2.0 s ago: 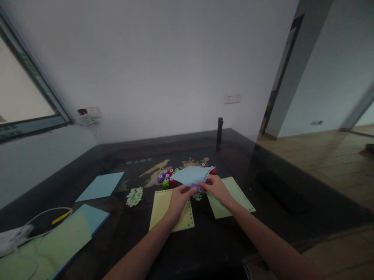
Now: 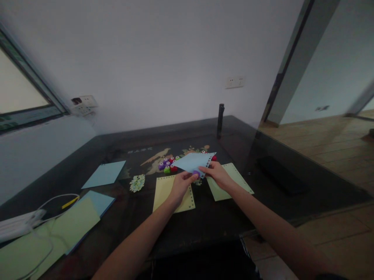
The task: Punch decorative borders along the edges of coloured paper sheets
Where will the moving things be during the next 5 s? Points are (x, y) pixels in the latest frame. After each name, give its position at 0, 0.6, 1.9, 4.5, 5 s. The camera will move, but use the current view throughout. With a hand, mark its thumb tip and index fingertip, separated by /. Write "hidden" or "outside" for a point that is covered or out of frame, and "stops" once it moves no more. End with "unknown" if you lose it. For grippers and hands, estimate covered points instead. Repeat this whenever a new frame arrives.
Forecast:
light blue sheet with punched border: (195, 163) (195, 159) (200, 153) (239, 148) (220, 158)
right hand: (199, 168)/(197, 166) (199, 168)/(198, 165) (206, 160)/(205, 159) (238, 160)/(236, 156) (229, 168)/(225, 163)

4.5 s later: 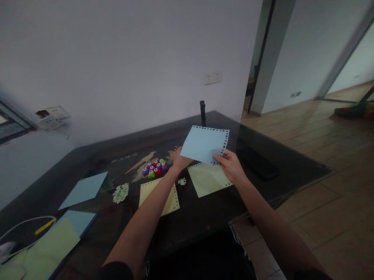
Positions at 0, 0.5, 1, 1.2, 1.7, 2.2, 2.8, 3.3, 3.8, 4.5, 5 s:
light blue sheet with punched border: (205, 145) (192, 157) (199, 164) (205, 170) (206, 176) (206, 177) (203, 178) stops
yellow sheet with punched border: (159, 198) (159, 198) (159, 198) (159, 198) (159, 198) (159, 198) (159, 198) (159, 198) (159, 198) (158, 197) (156, 190)
right hand: (213, 154)/(212, 151) (206, 164)/(204, 159) (217, 163)/(218, 155) (221, 168)/(222, 159) (223, 173)/(222, 168) (223, 174)/(222, 171) (222, 170)/(221, 169) (173, 176)/(172, 172) (168, 184)/(170, 175) (171, 182)/(174, 180) (167, 176)/(171, 178)

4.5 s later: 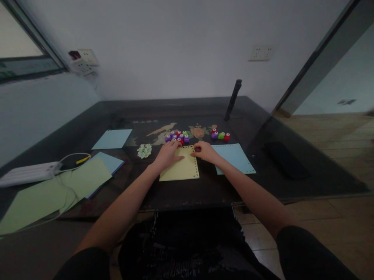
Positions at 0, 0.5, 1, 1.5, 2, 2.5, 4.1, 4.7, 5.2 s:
yellow sheet with punched border: (180, 163) (182, 156) (191, 138) (186, 132) (185, 134) (168, 123) (165, 123) (175, 125) (180, 125)
green craft punch: (185, 134) (185, 134) hidden hidden hidden hidden hidden (201, 144) (203, 143)
left hand: (183, 157)/(181, 148) (176, 143)/(170, 131) (182, 149)/(183, 154) (180, 146)/(181, 152) (183, 149)/(182, 154) (171, 138)/(172, 143) (172, 138)/(173, 140) (181, 143)/(182, 146) (185, 147)/(185, 149)
right hand: (192, 154)/(195, 153) (191, 148)/(194, 151) (203, 132)/(203, 134) (199, 137)/(199, 138) (199, 137)/(198, 138) (198, 136)/(197, 140) (186, 133)/(189, 131) (200, 146)/(200, 139) (202, 144)/(205, 140)

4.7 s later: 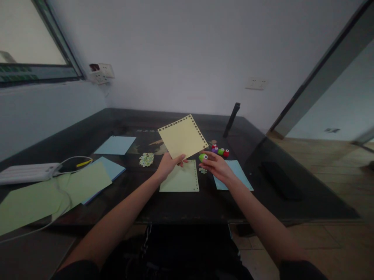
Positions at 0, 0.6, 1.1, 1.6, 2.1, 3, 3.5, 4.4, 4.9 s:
yellow sheet with punched border: (183, 138) (186, 138) (185, 137) (186, 139) (188, 141) stops
left hand: (185, 155)/(185, 158) (188, 159)/(188, 161) (188, 158)/(187, 162) (189, 160)/(189, 163) (190, 162)/(189, 166) stops

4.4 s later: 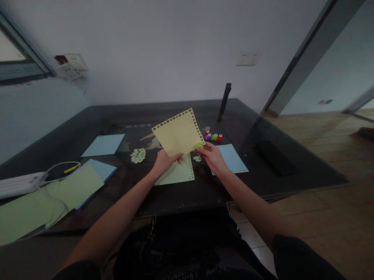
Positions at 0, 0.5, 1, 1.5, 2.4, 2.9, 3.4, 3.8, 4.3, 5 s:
green craft punch: (198, 145) (199, 145) (200, 145) (201, 144) (200, 145) (200, 146) (203, 145) (202, 148) (200, 148) (210, 136)
left hand: (182, 154)/(181, 159) (183, 155)/(182, 159) (184, 155)/(183, 159) (183, 153)/(182, 154) (181, 151)/(182, 153) (176, 147)/(177, 151) (177, 148)/(178, 151) (178, 148)/(178, 150) (177, 148)/(178, 151) (177, 150)/(177, 158)
right hand: (197, 148)/(197, 145) (197, 147)/(198, 145) (198, 147)/(198, 144) (199, 147)/(199, 143) (198, 148)/(198, 144) (200, 145)/(199, 144) (206, 139)/(200, 147) (204, 140)/(198, 149) (199, 146)/(198, 144) (207, 138)/(207, 133)

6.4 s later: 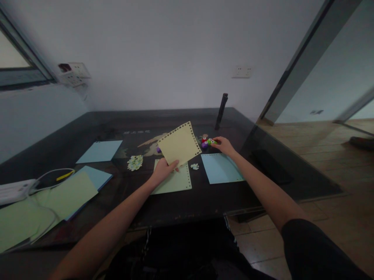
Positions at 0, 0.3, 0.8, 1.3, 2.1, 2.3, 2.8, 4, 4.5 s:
yellow sheet with punched border: (180, 145) (181, 147) (183, 149) (189, 154) (212, 150) (222, 156) (223, 167) stops
left hand: (179, 162)/(177, 171) (179, 163)/(178, 170) (180, 164)/(179, 164) (175, 157)/(176, 159) (197, 150)/(193, 148) (208, 158)/(205, 155) (207, 167)/(206, 163) (208, 168)/(208, 165) (186, 160)/(188, 155)
right hand: (211, 145)/(211, 142) (214, 146)/(214, 144) (208, 145)/(207, 145) (201, 152)/(203, 152) (226, 146)/(226, 140) (234, 153)/(235, 145) (233, 163)/(231, 158) (233, 164)/(231, 163) (230, 158)/(228, 159)

